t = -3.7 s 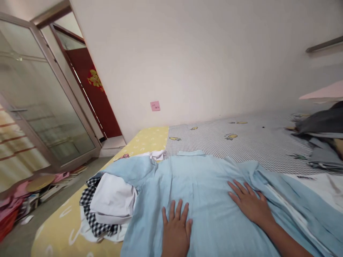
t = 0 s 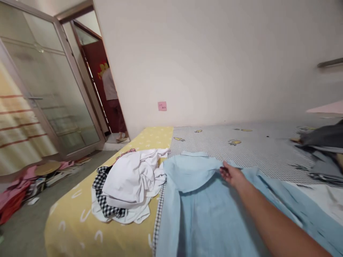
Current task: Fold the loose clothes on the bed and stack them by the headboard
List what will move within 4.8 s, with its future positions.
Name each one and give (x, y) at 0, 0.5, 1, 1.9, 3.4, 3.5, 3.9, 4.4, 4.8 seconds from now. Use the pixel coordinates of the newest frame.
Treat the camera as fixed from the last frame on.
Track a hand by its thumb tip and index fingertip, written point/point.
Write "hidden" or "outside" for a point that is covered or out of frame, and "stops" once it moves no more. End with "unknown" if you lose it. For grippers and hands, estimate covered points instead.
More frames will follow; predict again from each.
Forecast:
light blue long-sleeved shirt: (209, 207) (225, 212) (239, 216) (239, 216) (239, 216) (239, 216) (239, 216) (219, 206) (231, 212)
right hand: (222, 162)/(221, 165) (253, 167)/(250, 166) outside (221, 253)/outside (177, 167)/(179, 162) (177, 165)/(178, 161) (209, 172)/(205, 165) (254, 173)/(258, 174) (265, 157)/(269, 158)

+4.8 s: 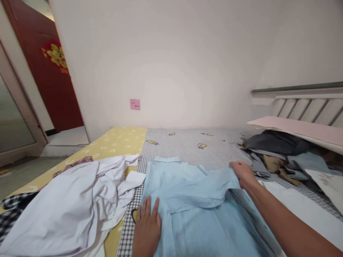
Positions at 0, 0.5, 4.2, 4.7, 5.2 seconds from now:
light blue long-sleeved shirt: (198, 214) (195, 221) (181, 256) (179, 226) (164, 211)
left hand: (154, 213)/(158, 198) (153, 213)/(159, 198) (148, 141)/(155, 145) (137, 136)/(145, 137) (116, 156)/(119, 150)
right hand: (229, 162)/(232, 164) (162, 152)/(168, 156) outside unknown

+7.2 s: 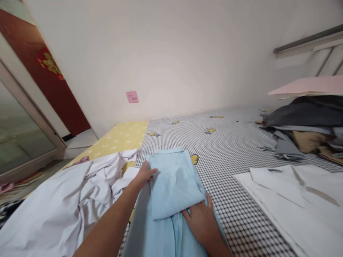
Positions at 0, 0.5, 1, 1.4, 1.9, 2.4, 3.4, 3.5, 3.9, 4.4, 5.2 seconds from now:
light blue long-sleeved shirt: (174, 207) outside outside outside outside outside (177, 232) (177, 233) (177, 230) (174, 235) (174, 235)
left hand: (160, 166)/(152, 159) (182, 203)/(183, 188) outside outside unknown
right hand: (183, 206)/(182, 195) (182, 205)/(182, 189) (240, 255)/(222, 230) outside outside outside (209, 236)/(205, 220) (209, 230)/(203, 217) (213, 215)/(210, 195) (181, 224)/(175, 208) (242, 248)/(224, 207)

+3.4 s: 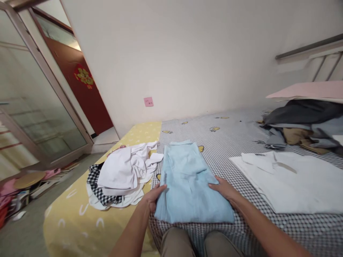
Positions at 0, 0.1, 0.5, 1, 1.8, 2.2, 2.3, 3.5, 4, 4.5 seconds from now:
light blue long-sleeved shirt: (189, 186) (189, 186) (189, 184) (187, 183) (187, 183) (187, 183) (187, 183) (192, 199) (188, 181) (187, 180)
left hand: (168, 187)/(165, 183) (168, 185)/(167, 183) (163, 182)/(160, 174) (181, 189)/(184, 181) (161, 187)/(163, 173) (153, 222)/(159, 200) (155, 223)/(163, 199) (151, 201)/(160, 212) (160, 158)/(166, 165) unknown
right hand: (208, 183)/(206, 180) (208, 181)/(205, 179) (212, 177)/(210, 167) (191, 182)/(187, 175) (221, 176)/(215, 164) (231, 223)/(214, 202) (227, 221)/(211, 199) (237, 202)/(228, 196) (197, 156)/(198, 159) (206, 154)/(209, 147)

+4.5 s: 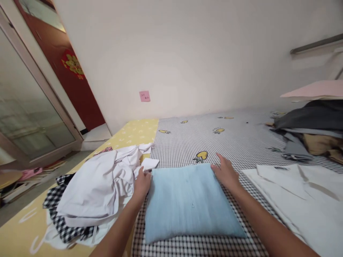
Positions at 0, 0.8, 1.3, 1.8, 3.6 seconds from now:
right hand: (213, 164)/(216, 155) (188, 198)/(187, 185) (217, 200)/(216, 187) (185, 182)/(185, 173) (184, 220)/(168, 207)

